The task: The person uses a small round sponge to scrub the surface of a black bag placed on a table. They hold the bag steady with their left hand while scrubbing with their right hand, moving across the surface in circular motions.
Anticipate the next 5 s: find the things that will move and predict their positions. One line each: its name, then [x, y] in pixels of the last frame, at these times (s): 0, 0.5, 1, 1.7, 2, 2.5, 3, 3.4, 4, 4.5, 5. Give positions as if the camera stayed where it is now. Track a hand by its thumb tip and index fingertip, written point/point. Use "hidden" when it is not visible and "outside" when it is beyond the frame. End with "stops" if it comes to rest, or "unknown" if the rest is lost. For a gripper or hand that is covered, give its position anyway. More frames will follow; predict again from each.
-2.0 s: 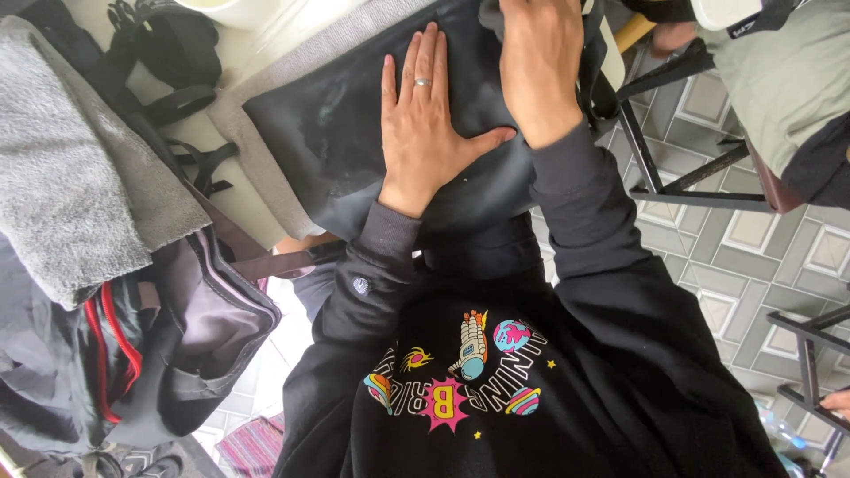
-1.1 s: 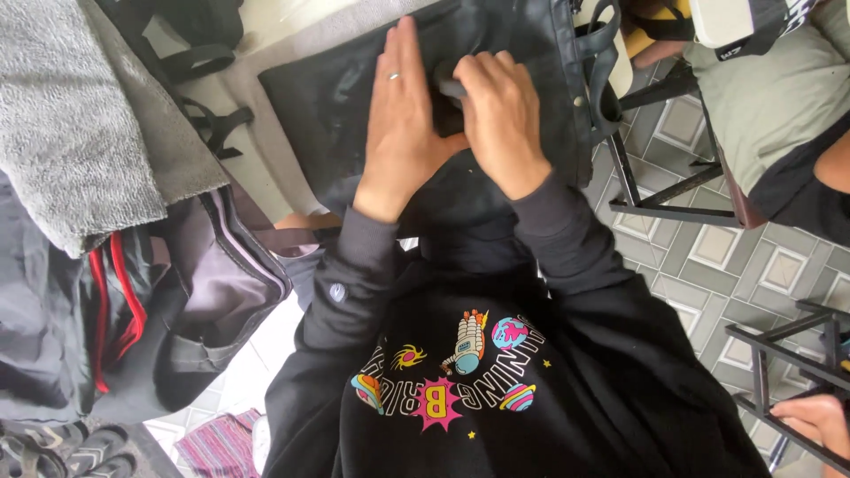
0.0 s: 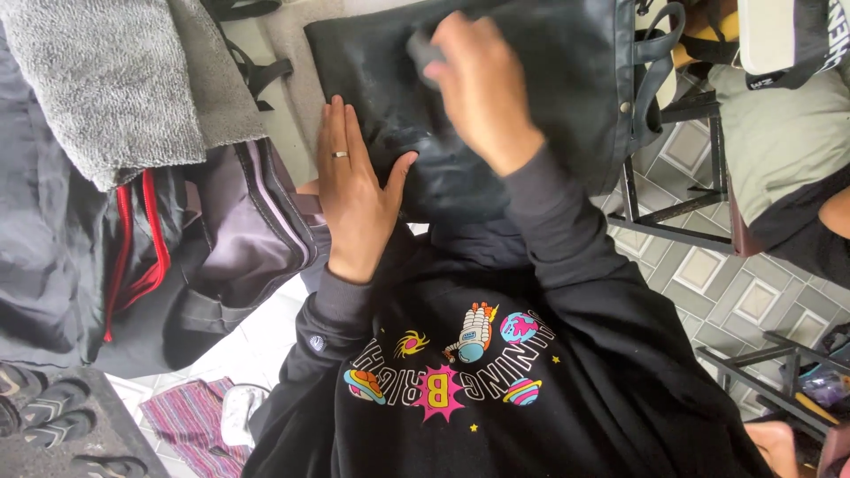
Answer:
small round dark gray sponge: [428, 56] [506, 52] [377, 38] [353, 104] [343, 131] [345, 111] [347, 91] [344, 66] [371, 94] [393, 118] [368, 61]
left hand: [413, 152]/[350, 110] [412, 152]/[347, 110] [415, 148]/[308, 108] [411, 157]/[290, 105] [380, 143]/[277, 112] [404, 155]/[278, 110] [400, 144]/[285, 112] [407, 157]/[330, 104] [412, 152]/[327, 101] [410, 155]/[322, 104] [411, 160]/[319, 104]
right hand: [440, 72]/[440, 44] [509, 68]/[519, 37] [386, 42]/[381, 7] unknown

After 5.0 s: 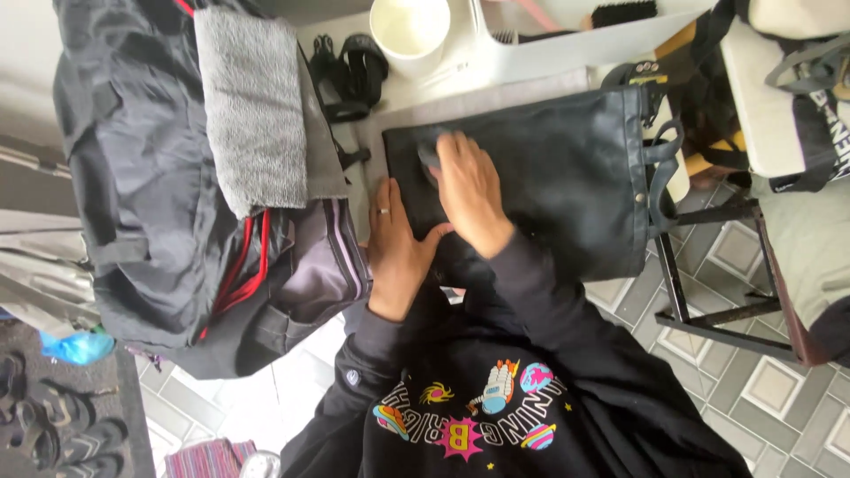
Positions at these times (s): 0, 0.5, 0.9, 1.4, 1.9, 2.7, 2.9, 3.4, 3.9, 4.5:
small round dark gray sponge: [432, 157] [437, 140] [469, 190] [446, 136] [461, 156] [467, 166] [457, 138] [474, 184] [457, 143] [460, 136]
right hand: [429, 170]/[442, 153] [436, 154]/[449, 143] [461, 195]/[476, 188] [443, 151]/[457, 139] [459, 168]/[472, 157] [468, 178]/[480, 169] [457, 152]/[467, 142] [471, 190]/[482, 184] [457, 155]/[467, 146] [463, 148]/[470, 140]

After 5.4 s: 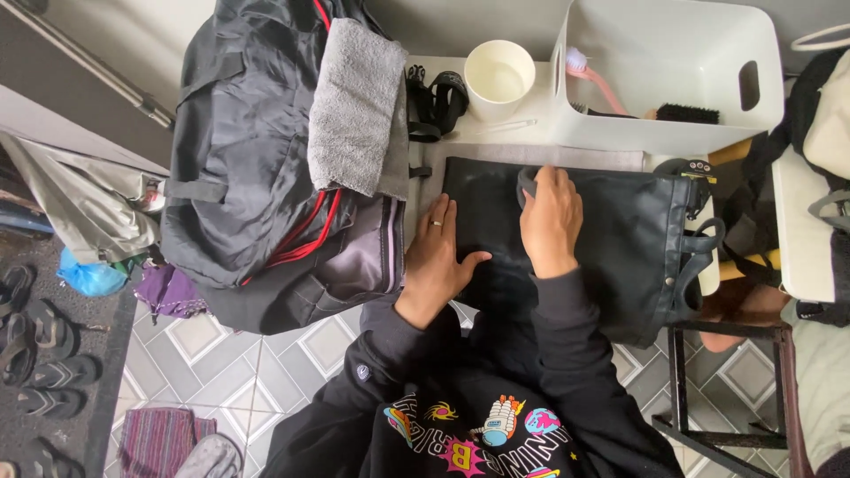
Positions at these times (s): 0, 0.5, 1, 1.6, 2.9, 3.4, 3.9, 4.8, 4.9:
small round dark gray sponge: [527, 183] [535, 211] [544, 242] [540, 187] [559, 243] stops
right hand: [526, 192]/[536, 192] [531, 215]/[542, 215] [542, 249]/[550, 247] [544, 198]/[547, 193] [561, 252]/[565, 251] stops

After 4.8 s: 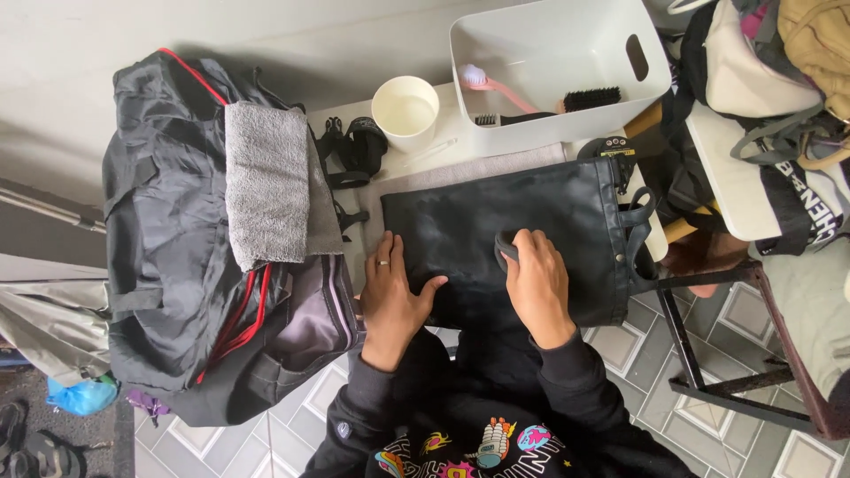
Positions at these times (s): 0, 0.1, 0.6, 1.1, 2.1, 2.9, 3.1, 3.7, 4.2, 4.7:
small round dark gray sponge: [507, 247] [508, 246] [499, 232] [487, 193] [503, 204] [520, 217] [537, 242] [528, 219] [516, 180] [535, 232]
left hand: [449, 279]/[398, 238] [449, 279]/[398, 238] [448, 278]/[398, 238] [490, 258]/[443, 204] [494, 255]/[446, 205] [496, 257]/[447, 207] [497, 258]/[448, 209] [494, 258]/[446, 208] [491, 254]/[444, 203] [487, 253]/[439, 201]
right hand: [505, 252]/[514, 253] [506, 253]/[514, 252] [502, 238]/[507, 236] [489, 201]/[493, 195] [510, 218]/[509, 208] [527, 226]/[529, 216] [541, 247]/[544, 240] [532, 225]/[535, 223] [523, 184]/[524, 183] [534, 235]/[540, 240]

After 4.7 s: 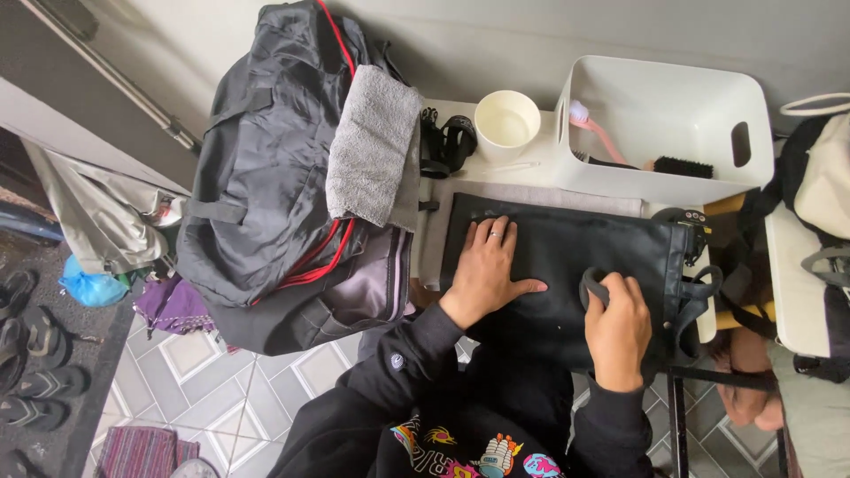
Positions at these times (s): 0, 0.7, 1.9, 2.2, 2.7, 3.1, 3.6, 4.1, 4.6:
small round dark gray sponge: [595, 287] [590, 280] [581, 262] [574, 229] [572, 264] [565, 246] [563, 250] [559, 286] [555, 228]
right hand: [593, 290]/[598, 296] [592, 284]/[597, 289] [581, 266]/[587, 270] [578, 238]/[580, 240] [575, 267]/[578, 273] [568, 253]/[570, 257] [564, 253]/[568, 262] [560, 289]/[564, 296] [558, 234]/[561, 238]

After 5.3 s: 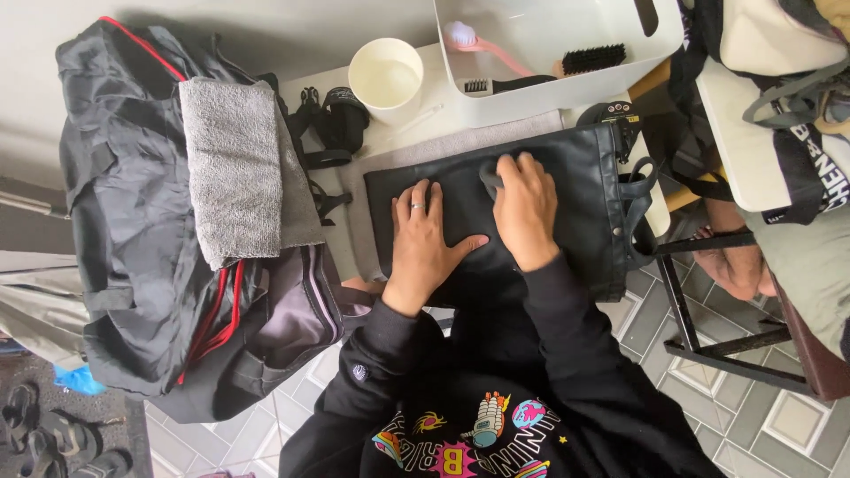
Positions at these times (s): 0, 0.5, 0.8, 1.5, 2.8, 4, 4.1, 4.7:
small round dark gray sponge: [493, 177] [522, 228] [508, 189] [530, 216] [513, 171] [554, 215] [545, 176] [571, 220]
right hand: [498, 183]/[500, 181] [525, 234]/[526, 233] [517, 195]/[516, 188] [536, 229]/[537, 218] [528, 184]/[522, 166] [562, 219]/[563, 213] [556, 191]/[556, 175] [580, 234]/[580, 220]

